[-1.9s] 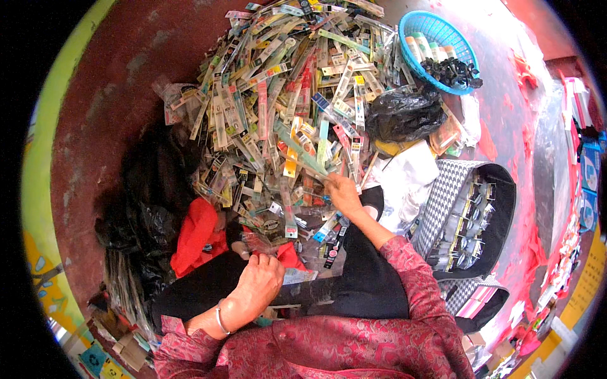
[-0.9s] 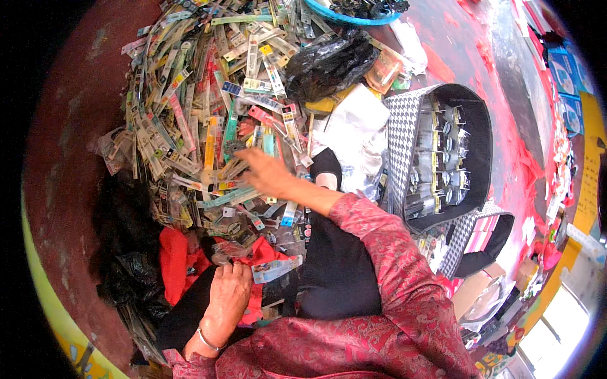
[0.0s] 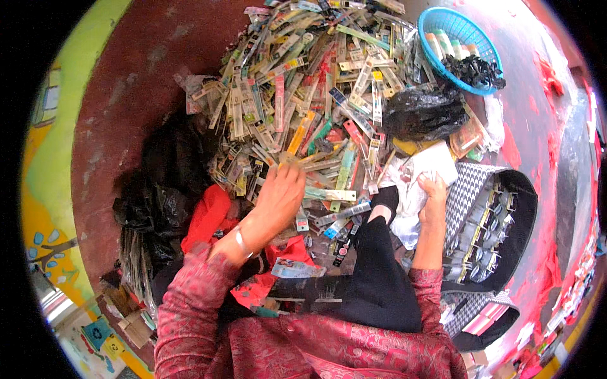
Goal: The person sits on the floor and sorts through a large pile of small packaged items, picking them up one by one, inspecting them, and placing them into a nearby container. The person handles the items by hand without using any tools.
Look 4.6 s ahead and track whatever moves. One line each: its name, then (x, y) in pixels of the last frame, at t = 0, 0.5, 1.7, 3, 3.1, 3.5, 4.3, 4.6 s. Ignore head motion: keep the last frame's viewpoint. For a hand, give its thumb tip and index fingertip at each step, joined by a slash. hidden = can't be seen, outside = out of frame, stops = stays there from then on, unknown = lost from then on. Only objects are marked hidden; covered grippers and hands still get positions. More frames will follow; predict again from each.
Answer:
white cloth: (410, 197) (397, 184) (400, 181) (393, 180) (393, 182) (394, 182) (388, 180) (386, 180)
handful of clear long packets: hidden hidden (236, 97) (306, 132) (324, 143) (338, 140) (328, 130) (328, 130)
bunch of pinkish long packets: hidden hidden hidden (233, 120) (233, 120) (233, 120) (240, 108) (241, 117)
left hand: (294, 191)/(300, 172) (307, 185)/(305, 182) (250, 119)/(235, 115) (293, 173)/(291, 157) (313, 178)/(311, 157) (322, 158)/(316, 130) (249, 123)/(232, 123) (248, 133)/(237, 136)
right hand: (418, 178)/(416, 166) (401, 178)/(401, 164) (408, 176)/(407, 165) (401, 174)/(402, 163) (401, 176)/(402, 163) (401, 177)/(402, 163) (396, 174)/(397, 163) (395, 173)/(396, 162)

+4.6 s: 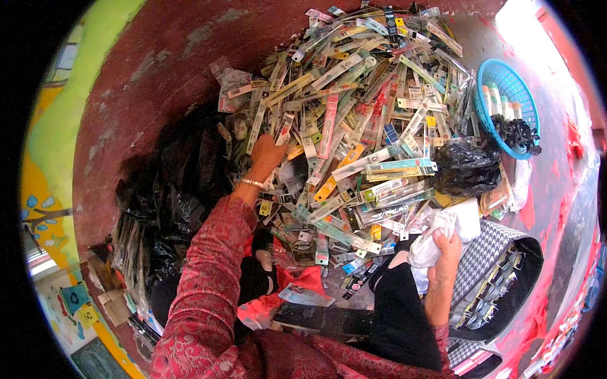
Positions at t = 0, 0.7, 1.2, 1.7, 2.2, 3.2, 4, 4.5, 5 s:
bunch of pinkish long packets: (284, 130) (349, 162) (336, 159) stops
bunch of pale green long packets: hidden hidden (269, 132) (284, 116) (303, 158) (337, 211) stops
dark clear plastic packet: hidden hidden hidden (248, 148) (248, 148) (248, 148) (248, 148) (250, 138) (271, 142)
left hand: (286, 148)/(272, 147) (350, 198)/(351, 192) (322, 163)/(310, 145) (303, 150)/(280, 126) (300, 167)/(298, 157) (280, 176)/(280, 159) (283, 158)/(273, 147) (274, 160)/(265, 137) (240, 146)/(244, 136)

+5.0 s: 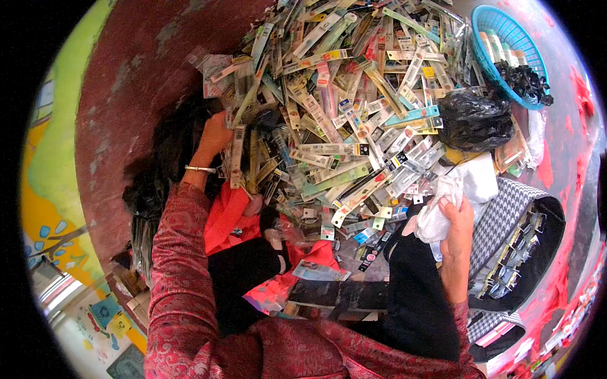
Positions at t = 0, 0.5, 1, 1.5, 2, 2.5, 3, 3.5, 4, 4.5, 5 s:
white cloth: (437, 210) (437, 211) (444, 209) (445, 213) (448, 211) (454, 212) (455, 215) (459, 218) (452, 218) (472, 229) outside
pair of long white barcode packets: hidden hidden hidden hidden (252, 162) (276, 142) (333, 150) (327, 136) (305, 115) (314, 116) (298, 265)
dark clear plastic packet: (258, 117) (294, 129) (333, 133) (332, 132) (332, 132) (332, 132) (332, 132) (332, 132) (332, 132) (332, 132) hidden
left hand: (229, 128)/(233, 117) (298, 149)/(297, 144) (318, 156)/(318, 146) (249, 158)/(250, 141) (270, 203)/(274, 200) (301, 108)/(298, 119) (319, 139)/(317, 129) (328, 159)/(316, 147) (309, 131)/(300, 121) (306, 136)/(301, 126) (316, 264)/(335, 249)
right hand: (442, 203)/(442, 186) (444, 202)/(444, 187) (451, 200)/(450, 187) (453, 199)/(449, 190) (455, 197)/(451, 188) (463, 199)/(459, 189) (468, 199)/(460, 190) (485, 204)/(463, 188) (473, 197)/(456, 193) (504, 220)/(487, 207) outside

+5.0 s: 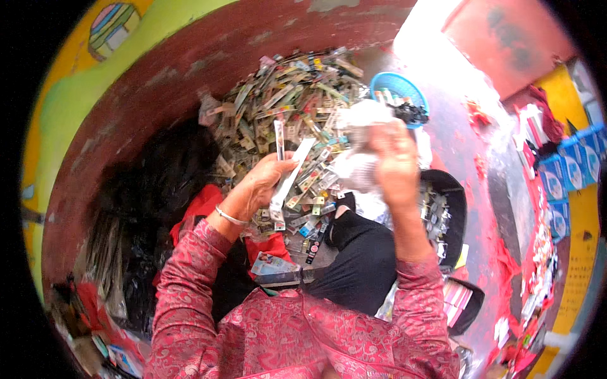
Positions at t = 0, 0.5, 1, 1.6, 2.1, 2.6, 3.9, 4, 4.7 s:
white cloth: (358, 147) (313, 139) (338, 155) (265, 176) (309, 207) (295, 219) hidden hidden (288, 146)
pair of long white barcode packets: (286, 171) (296, 163) (291, 166) (264, 148) (252, 145) (246, 138) (248, 113) (250, 131) (262, 153)
clear bag of packaged refills: hidden hidden hidden hidden hidden hidden (414, 298) (414, 298) (382, 295)
left hand: (297, 161)/(304, 160) (308, 179)/(317, 173) (302, 166)/(308, 161) (272, 148)/(280, 146) (255, 130)/(263, 126) (258, 132)/(265, 133) (260, 143)/(266, 135) (260, 146)/(266, 136) (269, 145)/(277, 144)
right hand: (367, 137)/(365, 129) (320, 144)/(325, 136) (348, 131)/(348, 128) (280, 194)/(273, 186) (292, 179)/(300, 171) (286, 179)/(293, 180) (309, 141)/(322, 131) (322, 148)/(335, 134) (371, 302)/(377, 301)

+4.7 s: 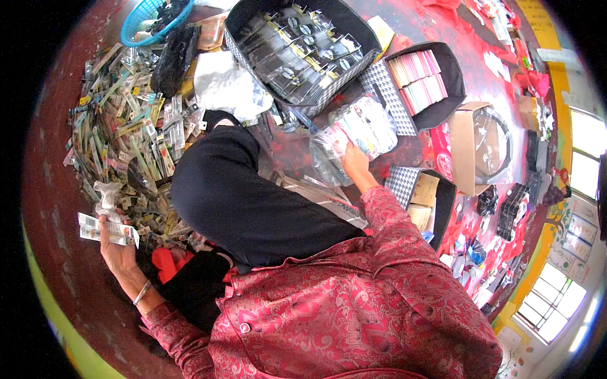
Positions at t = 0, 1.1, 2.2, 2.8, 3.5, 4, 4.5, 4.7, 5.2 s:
white cloth: (108, 197) (115, 173) (124, 163) (125, 178) (123, 194) (121, 199) (120, 201) (115, 195) (90, 217)
pair of long white barcode packets: (108, 230) (112, 203) (116, 190) (118, 198) (118, 221) (117, 227) (118, 228) (115, 226) (100, 246)
clear bag of packaged refills: (343, 140) (570, 187) (540, 201) (477, 159) (358, 145) (346, 145) (342, 146) (343, 141) (339, 152)
left hand: (102, 222)/(104, 209) (107, 192)/(110, 184) (113, 179)/(120, 171) (114, 187)/(120, 181) (114, 209)/(120, 202) (113, 217)/(118, 210) (113, 218)/(118, 212) (109, 219)/(115, 212) (97, 242)/(105, 233)
right hand: (344, 155)/(349, 147) (555, 196)/(557, 200) (517, 213)/(518, 208) (485, 158)/(478, 151) (370, 145)/(374, 142) (355, 152)/(357, 150) (354, 149)/(356, 148) (344, 157)/(351, 152) (267, 61)/(266, 68)

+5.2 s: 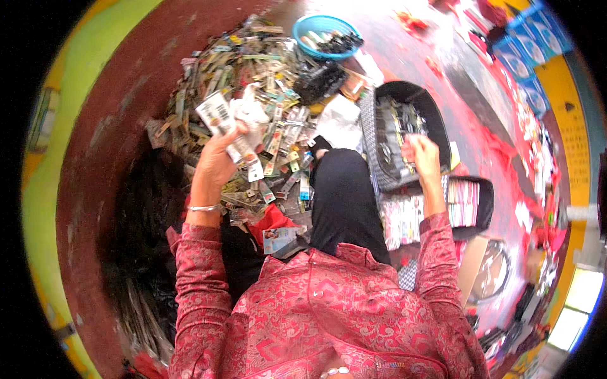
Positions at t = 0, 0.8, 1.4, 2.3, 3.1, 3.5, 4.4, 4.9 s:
white cloth: (249, 109) (259, 106) (226, 127) (228, 116) (268, 69) (219, 127) (205, 145) (221, 111)
pair of long white barcode packets: (230, 133) (202, 142) (216, 147) (194, 154) (220, 148) (219, 151) (188, 125) (170, 139)
left hand: (234, 127)/(244, 131) (206, 131)/(212, 133) (227, 137)/(232, 141) (192, 132)/(204, 131) (234, 154)/(238, 134) (233, 149)/(234, 134) (199, 132)/(209, 120) (177, 131)/(184, 122)
right hand: (411, 138)/(405, 141) (262, 80)/(268, 77) (222, 116)/(230, 118) (229, 105)/(231, 106) (257, 69)/(261, 71) (236, 131)/(224, 121) (215, 155)/(213, 149) (218, 126)/(231, 120)

